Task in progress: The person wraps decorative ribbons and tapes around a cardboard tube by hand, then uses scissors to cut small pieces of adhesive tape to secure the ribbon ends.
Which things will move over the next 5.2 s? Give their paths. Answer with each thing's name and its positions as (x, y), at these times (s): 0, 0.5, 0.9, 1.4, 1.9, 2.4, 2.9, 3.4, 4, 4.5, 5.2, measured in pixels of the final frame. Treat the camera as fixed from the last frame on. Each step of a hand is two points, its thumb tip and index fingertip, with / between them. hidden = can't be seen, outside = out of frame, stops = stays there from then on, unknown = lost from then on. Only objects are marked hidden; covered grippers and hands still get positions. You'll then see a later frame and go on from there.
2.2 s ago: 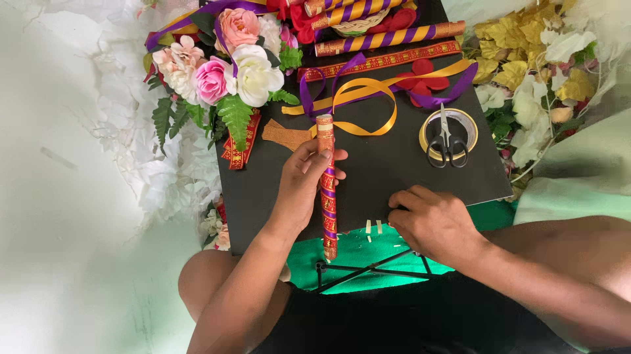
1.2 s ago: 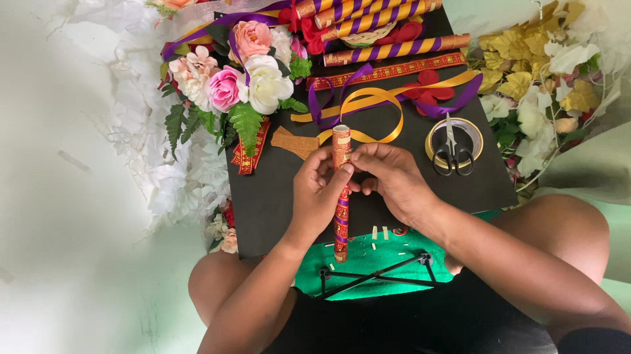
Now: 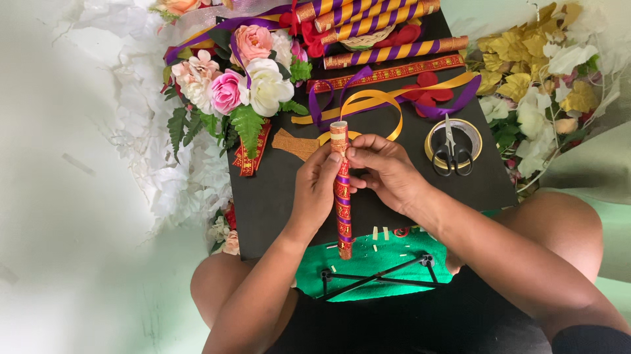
tube wrapped in red and purple ribbon: (342, 191) (344, 191) (345, 191) (327, 190) (325, 208) (327, 214) (324, 219) (325, 217) stops
small cream tape piece: (385, 233) (385, 233) (385, 233) (385, 233) hidden hidden hidden hidden (375, 190) (386, 162) (384, 167)
left hand: (339, 154)/(350, 145) (341, 155)/(353, 144) (342, 155)/(353, 146) (319, 143)/(322, 144) (343, 162)/(334, 163) (351, 171)/(340, 172) (347, 167)/(346, 164) (346, 164)/(346, 164) (368, 191)/(373, 191) (297, 147)/(304, 132) (320, 146)/(316, 150)
right hand: (344, 154)/(349, 148) (355, 148)/(353, 137) (349, 150)/(350, 135) (371, 154)/(359, 152) (391, 257)/(389, 234) (408, 236)/(397, 238) (401, 223)/(393, 214) (393, 231)/(400, 230) (377, 199)/(377, 188) (395, 166)/(393, 164) (392, 170)/(391, 165)

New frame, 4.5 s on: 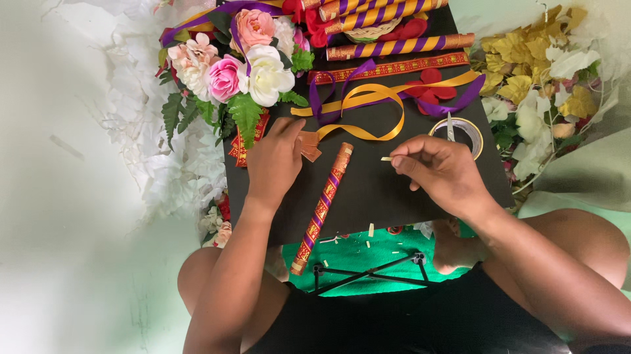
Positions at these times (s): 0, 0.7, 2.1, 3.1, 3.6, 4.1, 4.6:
tube wrapped in red and purple ribbon: (322, 208) (322, 208) (322, 208) (323, 207) (297, 197) (308, 147) (334, 163)
short copper glitter ribbon piece: (308, 139) (303, 146) (362, 190) (408, 131) (405, 142) (404, 157) (390, 138)
small cream tape piece: (386, 158) (385, 163) (368, 179) (408, 107) (400, 115) (398, 123) (366, 131)
left hand: (295, 139)/(304, 125) (320, 139)/(315, 143) (368, 188)/(368, 182) (305, 261)/(293, 245) (274, 219)/(265, 200) (283, 131)/(285, 100) (348, 131)/(343, 103)
right hand: (395, 163)/(393, 161) (392, 167)/(392, 162) (381, 161)/(372, 151) (410, 125)/(419, 121) (401, 133)/(407, 128) (399, 146)/(399, 142) (378, 135)/(377, 130)

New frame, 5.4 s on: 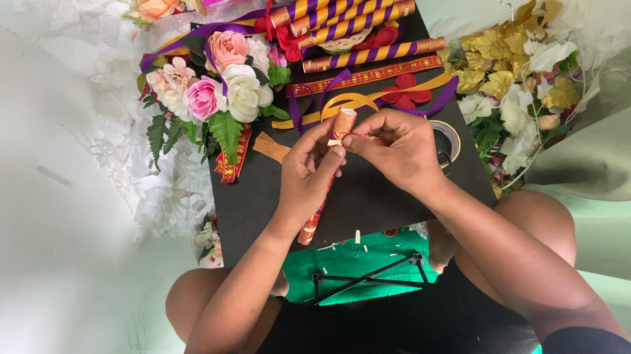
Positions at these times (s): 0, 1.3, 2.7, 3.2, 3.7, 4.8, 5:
short copper glitter ribbon piece: (365, 141) (361, 141) (361, 135) (353, 137) (341, 134) (332, 138) (332, 137)
left hand: (343, 152)/(336, 120) (346, 155)/(322, 114) (338, 152)/(332, 125) (334, 150)/(331, 126) (328, 144)/(331, 123) (318, 143)/(331, 128) (316, 142)/(327, 132)
right hand: (349, 140)/(355, 133) (341, 144)/(353, 116) (347, 139)/(353, 137) (343, 141)/(344, 138) stops

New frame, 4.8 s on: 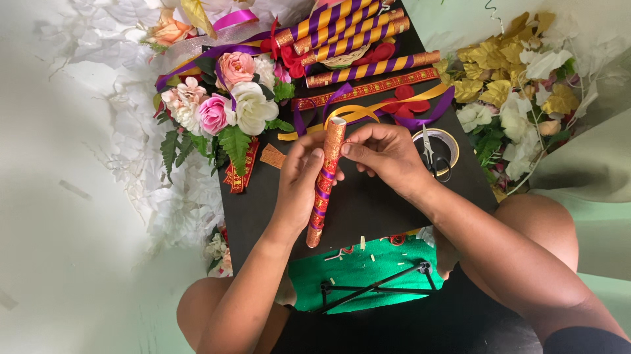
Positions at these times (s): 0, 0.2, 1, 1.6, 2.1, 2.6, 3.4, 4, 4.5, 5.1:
tube wrapped in red and purple ribbon: (324, 183) (324, 182) (329, 187) (295, 197) (292, 201) (297, 205) (318, 210) (314, 209) (322, 213) (323, 215)
short copper glitter ribbon piece: (334, 147) (334, 146) (340, 151) (289, 150) (283, 153) (292, 157) (321, 166) (316, 164) (321, 170) (323, 172)
small cream tape piece: (363, 243) (363, 243) (363, 243) (363, 243) hidden hidden (342, 159) (343, 143) (330, 164) (328, 173)
left hand: (321, 151)/(333, 138) (319, 151)/(330, 141) (344, 169)/(349, 149) (294, 159)/(299, 152) (287, 161)/(293, 156) (295, 166)/(300, 162) (327, 176)/(328, 168) (320, 174)/(321, 167) (329, 178)/(327, 171) (333, 183)/(328, 172)
right hand: (344, 149)/(345, 148) (341, 151)/(344, 149) (342, 159)/(343, 144) (358, 206)/(347, 206) (373, 244)/(364, 243) (363, 241)/(360, 238) (347, 166)/(351, 145) (349, 146)/(350, 140) (339, 167)/(336, 151) (333, 175)/(335, 158)

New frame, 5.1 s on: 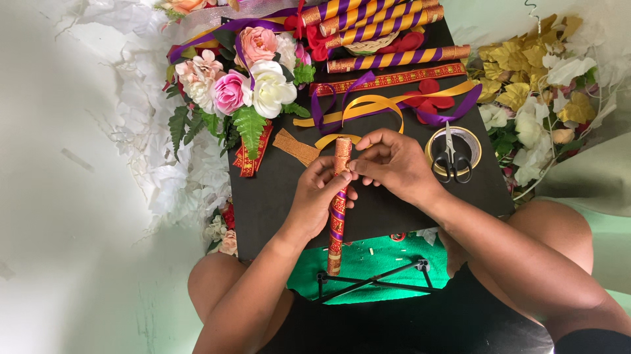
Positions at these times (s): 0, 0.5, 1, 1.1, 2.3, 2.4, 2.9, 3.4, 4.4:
tube wrapped in red and purple ribbon: (338, 206) (338, 206) (334, 205) (335, 205) (338, 205) (338, 205) (343, 208) (345, 214) (345, 220)
short copper glitter ribbon piece: (342, 163) (341, 163) (333, 159) (334, 159) (323, 157) (322, 156) (333, 160) (342, 166) (372, 179)
small cream tape piece: (350, 164) (354, 161) (351, 162) (352, 167) (378, 181) (376, 183) (381, 187) stops
left hand: (352, 175)/(346, 163) (351, 174)/(345, 163) (344, 169)/(338, 159) (346, 171)/(339, 160) (349, 175)/(346, 165) (349, 174)/(346, 165) (361, 186)/(349, 174) (362, 183)/(359, 174) (369, 188)/(373, 176)
right hand: (353, 167)/(356, 150) (359, 161)/(360, 147) (358, 164)/(357, 151) (358, 167)/(348, 155) (380, 171)/(373, 162) (383, 179)/(372, 161) (362, 171)/(354, 126) (366, 169)/(351, 139) (385, 181)/(372, 185)

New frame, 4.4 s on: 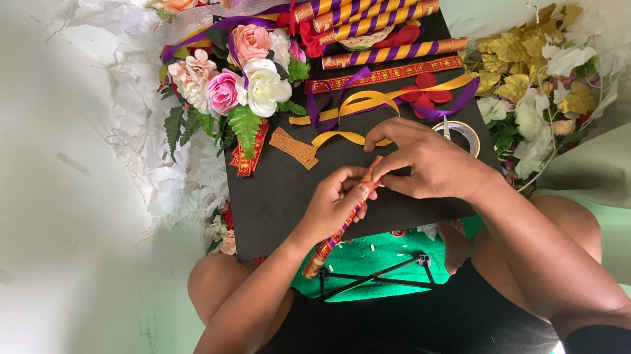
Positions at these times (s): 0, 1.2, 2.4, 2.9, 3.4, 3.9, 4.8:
tube wrapped in red and purple ribbon: (343, 218) (336, 214) (331, 213) (330, 213) (331, 212) (330, 215) (324, 214)
short copper glitter ribbon piece: (369, 177) (350, 164) (339, 163) (337, 164) (338, 162) (337, 164) (328, 163)
left hand: (367, 186)/(370, 174) (349, 180)/(355, 169) (332, 166)/(344, 165) (338, 170)/(341, 168) (338, 170)/(342, 170) (341, 170)/(341, 170) (334, 173)/(332, 168)
right hand: (382, 178)/(369, 183) (361, 169)/(355, 169) (367, 162)/(346, 165) (362, 159)/(340, 165) (361, 159)/(337, 163) (365, 155)/(342, 161) (396, 180)/(393, 175)

